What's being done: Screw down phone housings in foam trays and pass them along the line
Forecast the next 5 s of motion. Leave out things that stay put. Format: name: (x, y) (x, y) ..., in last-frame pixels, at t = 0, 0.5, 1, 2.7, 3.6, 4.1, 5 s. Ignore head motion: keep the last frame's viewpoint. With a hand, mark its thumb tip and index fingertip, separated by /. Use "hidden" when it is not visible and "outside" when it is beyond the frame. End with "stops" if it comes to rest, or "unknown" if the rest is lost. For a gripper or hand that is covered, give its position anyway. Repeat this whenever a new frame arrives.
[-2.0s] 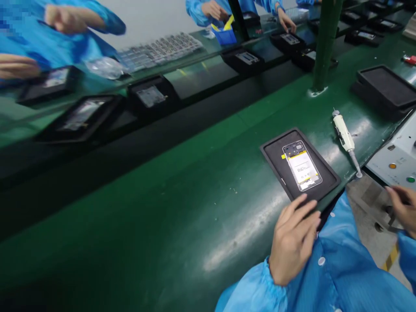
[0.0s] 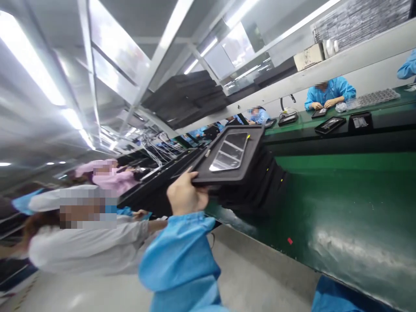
black foam tray: (229, 156) (215, 159) hidden hidden hidden hidden hidden
left hand: (198, 169)/(202, 164) (229, 171)/(226, 167) (381, 217)/(374, 194) unknown

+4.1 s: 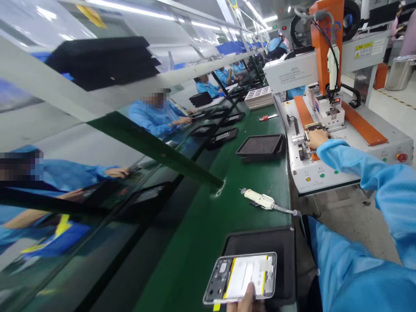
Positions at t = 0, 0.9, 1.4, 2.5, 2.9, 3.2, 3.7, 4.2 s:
phone housing with yellow tab: (240, 275) outside (268, 291) (313, 134) (312, 136) (312, 136) hidden hidden
phone housing with yellow tab: (316, 137) (240, 259) (253, 263) stops
right hand: (310, 144)/(311, 140) (267, 257)/(246, 265) (283, 279)/(263, 240) (305, 126)/(314, 123) (310, 132)/(310, 130) (338, 169)/(347, 172) (342, 166)/(346, 167) (333, 173)/(336, 172)

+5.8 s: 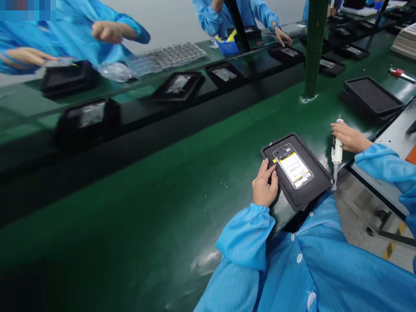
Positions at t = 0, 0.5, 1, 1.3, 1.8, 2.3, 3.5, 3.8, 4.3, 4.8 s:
white electric screwdriver: (337, 143) (370, 222) (356, 171) (324, 158) (320, 161) (323, 161) (346, 165) (349, 164) (341, 161) (329, 163)
left hand: (274, 172)/(276, 165) (368, 241)/(371, 211) (318, 212)/(316, 193) (297, 198)/(298, 185) (296, 199)/(298, 185) (294, 194)/(297, 186) (232, 177)/(231, 175) (232, 174)/(232, 178) (288, 193)/(285, 192) (295, 196)/(292, 187)
right hand: (337, 141)/(333, 140) (358, 189)/(347, 180) (311, 173)/(316, 160) (293, 167)/(300, 153) (287, 171)/(296, 170) (288, 172)/(297, 169) (383, 144)/(323, 154) (383, 145)/(328, 153) (308, 174)/(307, 162) (288, 176)/(290, 164)

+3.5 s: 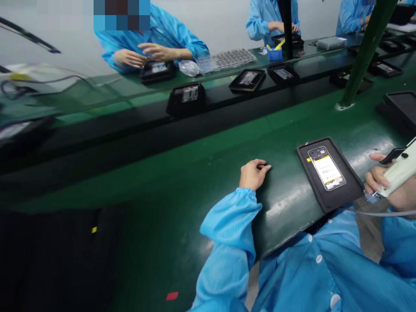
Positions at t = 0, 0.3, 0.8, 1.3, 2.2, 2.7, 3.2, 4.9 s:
white electric screwdriver: (400, 169) (400, 169) (391, 166) (375, 166) (374, 162) (361, 160) (351, 166) (367, 142)
left hand: (269, 166)/(267, 164) (269, 164)/(268, 167) (323, 189)/(319, 188) (329, 194)/(326, 185) (326, 191)/(321, 177) (321, 187)/(317, 178) (322, 189)/(323, 181) (311, 187)/(311, 174)
right hand: outside/(374, 156) outside/(378, 155) (360, 171)/(353, 161) (338, 170)/(335, 161) (337, 165)/(338, 162) (330, 164)/(335, 166) (325, 170)/(330, 169) (327, 171)/(323, 163)

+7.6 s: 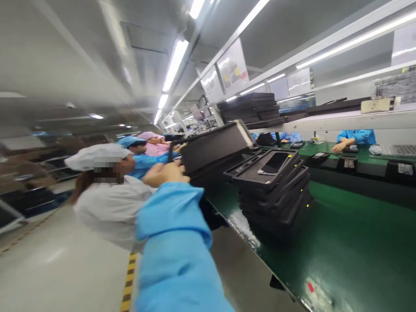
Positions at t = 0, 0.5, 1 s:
black foam tray with white tape: hidden (321, 237) (372, 277)

